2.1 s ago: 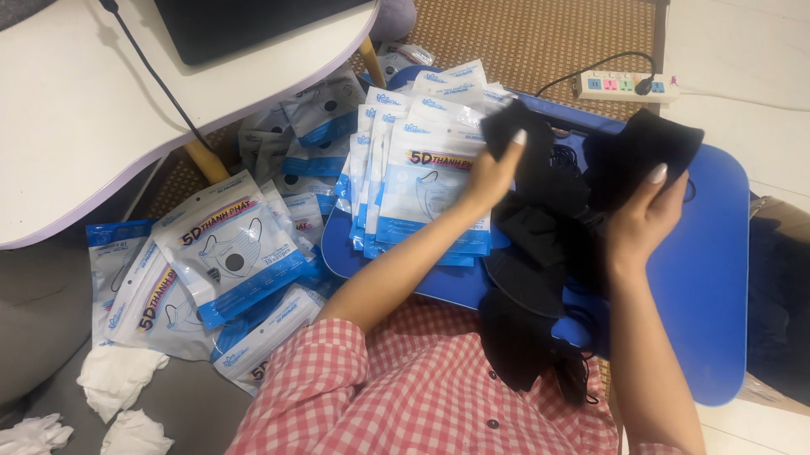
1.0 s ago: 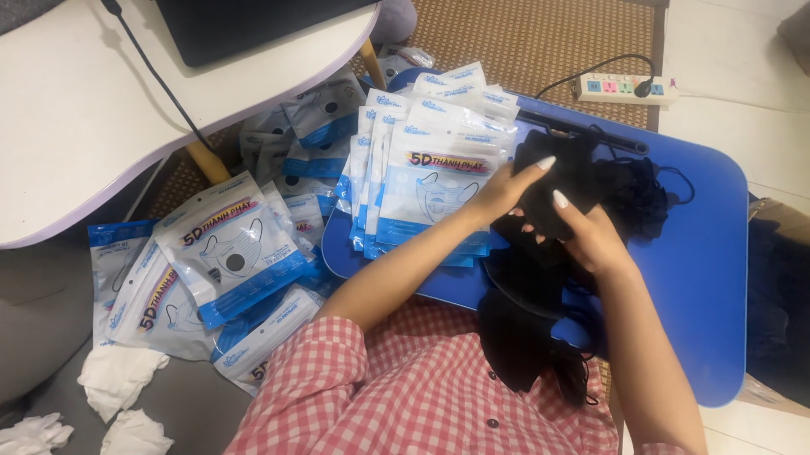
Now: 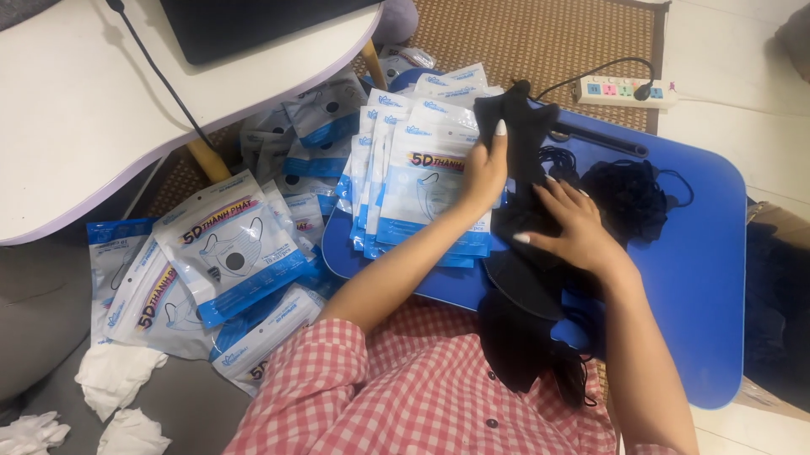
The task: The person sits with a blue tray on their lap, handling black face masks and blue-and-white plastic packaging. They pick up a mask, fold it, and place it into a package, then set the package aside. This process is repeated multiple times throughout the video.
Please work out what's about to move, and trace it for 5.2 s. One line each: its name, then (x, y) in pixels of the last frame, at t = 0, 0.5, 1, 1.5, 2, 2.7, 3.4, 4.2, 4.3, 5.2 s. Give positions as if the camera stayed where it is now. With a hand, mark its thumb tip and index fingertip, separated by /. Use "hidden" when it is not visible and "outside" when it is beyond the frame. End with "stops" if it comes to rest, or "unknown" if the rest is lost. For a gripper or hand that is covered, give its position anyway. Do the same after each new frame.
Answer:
stack of black face masks: (516, 129) (522, 131) (525, 140) (547, 161) (551, 178) (549, 166) (544, 170) (541, 162) (542, 162) (555, 166)
black face mask: (538, 225) (538, 225) (540, 230) (594, 195) (576, 186) (602, 183) (635, 155) (609, 145) (631, 140) hidden
left hand: (505, 124)/(507, 140) (518, 132)/(519, 136) (510, 132)/(514, 151) (540, 151)/(546, 158) (552, 162)/(553, 180) (540, 152)/(512, 183) (542, 158)/(527, 181) (531, 144)/(511, 180) (533, 146)/(510, 181) (557, 167)/(548, 188)
right hand: (522, 239)/(537, 188) (513, 258)/(518, 198) (534, 219)/(537, 211) (613, 173)/(624, 163) (584, 185)/(601, 159) (621, 179)/(621, 170) (649, 172)/(701, 162) (621, 170)/(623, 162) (638, 170)/(639, 160) (560, 198)/(565, 182)

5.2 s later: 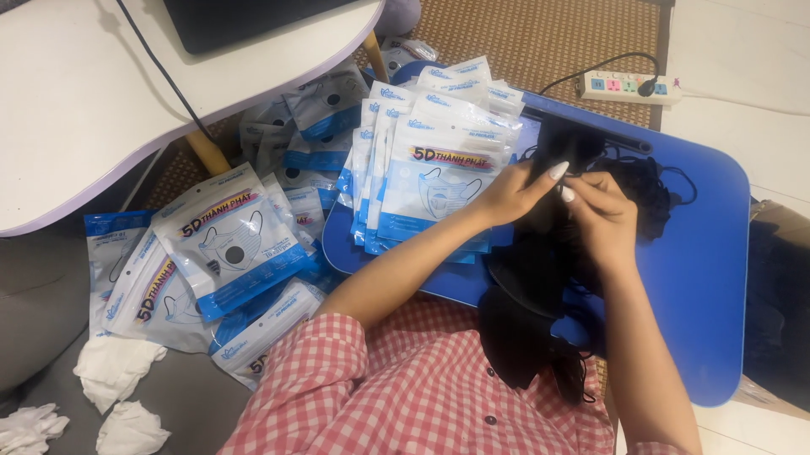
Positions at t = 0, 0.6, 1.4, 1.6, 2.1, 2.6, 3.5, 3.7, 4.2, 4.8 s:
stack of black face masks: (561, 162) (548, 143) (565, 179) (566, 176) (576, 174) (576, 172) (549, 153) (546, 156) (575, 146) (567, 141)
left hand: (563, 163)/(554, 185) (534, 142)/(515, 173) (552, 169)/(559, 192) (557, 164)/(563, 182) (559, 168)/(567, 183) (564, 175)/(567, 191) (528, 140)/(525, 148) (530, 140)/(533, 141) (555, 153)/(562, 145) (567, 146)/(567, 139)
right hand: (564, 195)/(570, 178) (652, 178)/(671, 163) (589, 174)/(599, 175) (581, 178)/(597, 170) (544, 193)/(567, 186) (552, 191)/(569, 187) (637, 197)/(672, 168) (575, 202)/(578, 175) (577, 188)/(601, 140) (557, 183)/(564, 148)

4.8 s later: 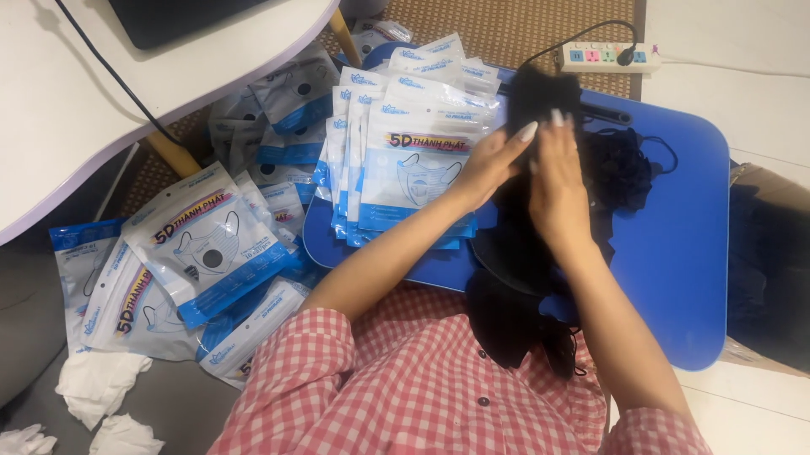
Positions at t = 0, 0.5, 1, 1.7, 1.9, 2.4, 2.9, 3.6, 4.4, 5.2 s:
stack of black face masks: (542, 116) (480, 88) (487, 95) (491, 96) (488, 95) (518, 121) (476, 98) (490, 102) (549, 92) (508, 82)
black face mask: hidden (525, 175) (526, 176) (534, 173) (632, 107) (535, 122) hidden hidden hidden hidden
black face mask: hidden hidden hidden hidden hidden hidden (528, 178) (552, 178) hidden hidden
left hand: (542, 121)/(543, 114) (465, 92)/(472, 88) (474, 95)/(480, 94) (477, 96)/(478, 95) (476, 95)/(475, 101) (513, 115)/(525, 116) (475, 100)/(473, 105) (484, 104)/(482, 116) (554, 92)/(546, 97) (499, 75)/(490, 91)
right hand: (534, 161)/(539, 124) (506, 198)/(528, 144) (526, 188)/(520, 167) (568, 169)/(564, 165) (629, 132)/(622, 143) (557, 159)/(550, 141) (524, 189)/(534, 150) (576, 157)/(573, 137) (546, 129)/(548, 99) (553, 164)/(560, 150)

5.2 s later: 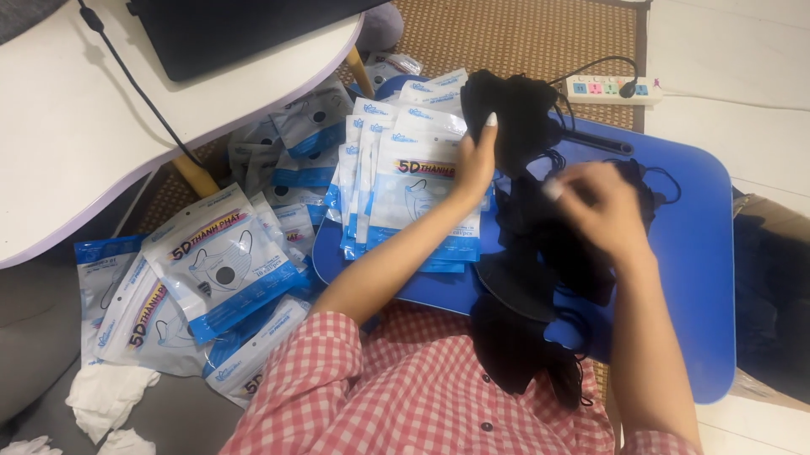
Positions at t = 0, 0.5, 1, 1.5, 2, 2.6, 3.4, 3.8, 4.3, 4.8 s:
stack of black face masks: (509, 116) (514, 122) (515, 122) (515, 124) (513, 121) (552, 153) (500, 117) stops
black face mask: (529, 209) (529, 209) (528, 208) (528, 209) (533, 203) (568, 159) hidden hidden hidden hidden
black face mask: (518, 284) (518, 284) (518, 284) (518, 284) (518, 284) (518, 284) (518, 284) (518, 284) (517, 267) (516, 243)
left hand: (500, 111)/(492, 124) (501, 114)/(495, 122) (500, 117)/(498, 123) (498, 119)/(498, 125) (495, 119)/(495, 126) (544, 158)/(550, 163) (482, 119)/(487, 129) (488, 119)/(490, 126) (484, 123)/(488, 130) (480, 125)/(486, 132)
right hand: (552, 193)/(559, 180) (522, 230)/(523, 190) (540, 220)/(519, 194) (526, 230)/(519, 187) (561, 188)/(555, 173) (563, 173)/(563, 156) (510, 252)/(508, 201) (513, 238)/(506, 202) (521, 236)/(507, 202) (535, 199)/(529, 185)

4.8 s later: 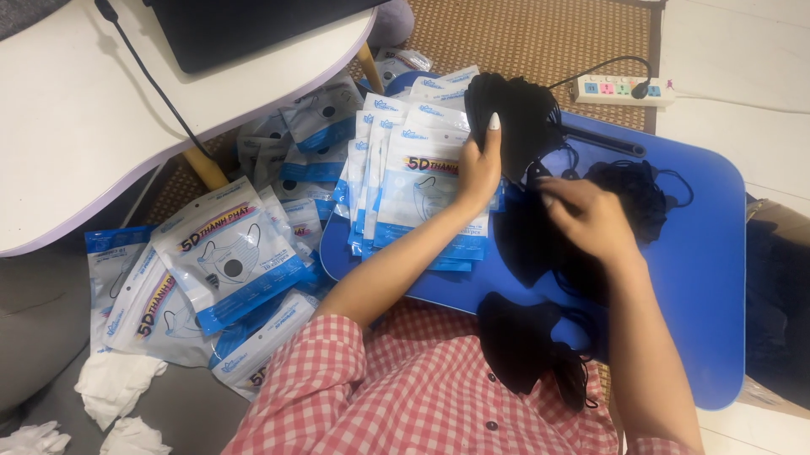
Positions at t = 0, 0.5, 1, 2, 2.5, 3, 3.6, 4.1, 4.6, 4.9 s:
stack of black face masks: (513, 119) (510, 119) (509, 120) (545, 138) (527, 136) (501, 121) (502, 125) (505, 125) (510, 126) (541, 137)
black face mask: (544, 205) (567, 171) (581, 165) hidden hidden hidden hidden hidden hidden hidden
black face mask: (529, 245) (529, 245) (529, 245) (529, 245) (529, 245) (529, 245) (529, 234) (534, 233) (539, 205) (573, 220)
left hand: (493, 123)/(498, 131) (491, 124)/(496, 133) (492, 120)/(493, 156) (530, 139)/(536, 151) (513, 120)/(509, 142) (475, 107)/(481, 123) (481, 108)/(484, 124) (483, 112)/(487, 127) (488, 113)/(492, 127) (522, 133)/(520, 154)
right hand: (547, 200)/(540, 186) (586, 177)/(590, 159) (623, 165)/(618, 161) (534, 188)/(531, 153) (541, 188)/(550, 151) (524, 229)/(531, 185) (515, 245)/(523, 179) (537, 221)/(541, 182) (567, 181)/(570, 175) (611, 174)/(606, 171)

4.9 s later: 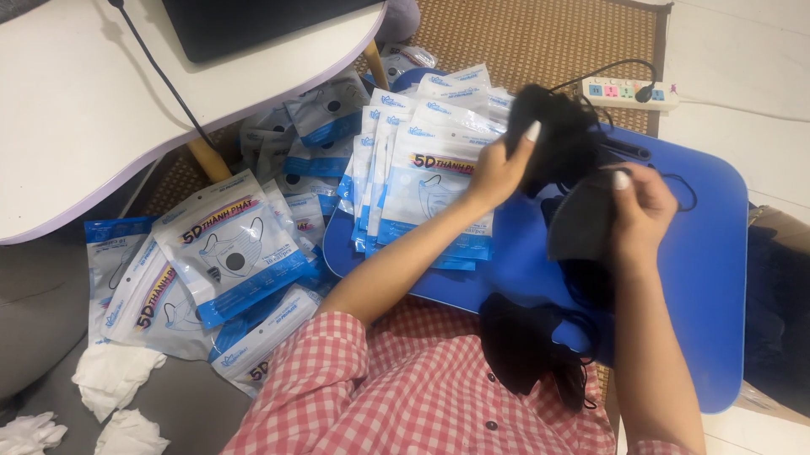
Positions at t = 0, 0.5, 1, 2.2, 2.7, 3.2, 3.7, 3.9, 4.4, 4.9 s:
stack of black face masks: (552, 136) (569, 190) (574, 191) (522, 127) (523, 129) stops
black face mask: (582, 221) (578, 196) hidden hidden hidden hidden hidden hidden hidden hidden
black face mask: hidden hidden hidden (564, 239) (563, 237) (564, 237) (566, 238) (567, 238) (577, 235) (604, 216)
left hand: (534, 132)/(529, 153) (566, 170)/(571, 160) (564, 216)/(583, 178) (512, 118)/(502, 123) (513, 118)/(502, 122) (512, 120)/(503, 122) (508, 123)/(509, 127) stops
right hand: (621, 176)/(615, 173) (599, 173)/(599, 165) (555, 197)/(575, 154) (577, 184)/(594, 166) (539, 225)/(534, 196) (559, 240)/(547, 210) (567, 251)/(552, 216) (573, 255)/(553, 219) (570, 229)/(566, 216) (650, 172)/(661, 178)

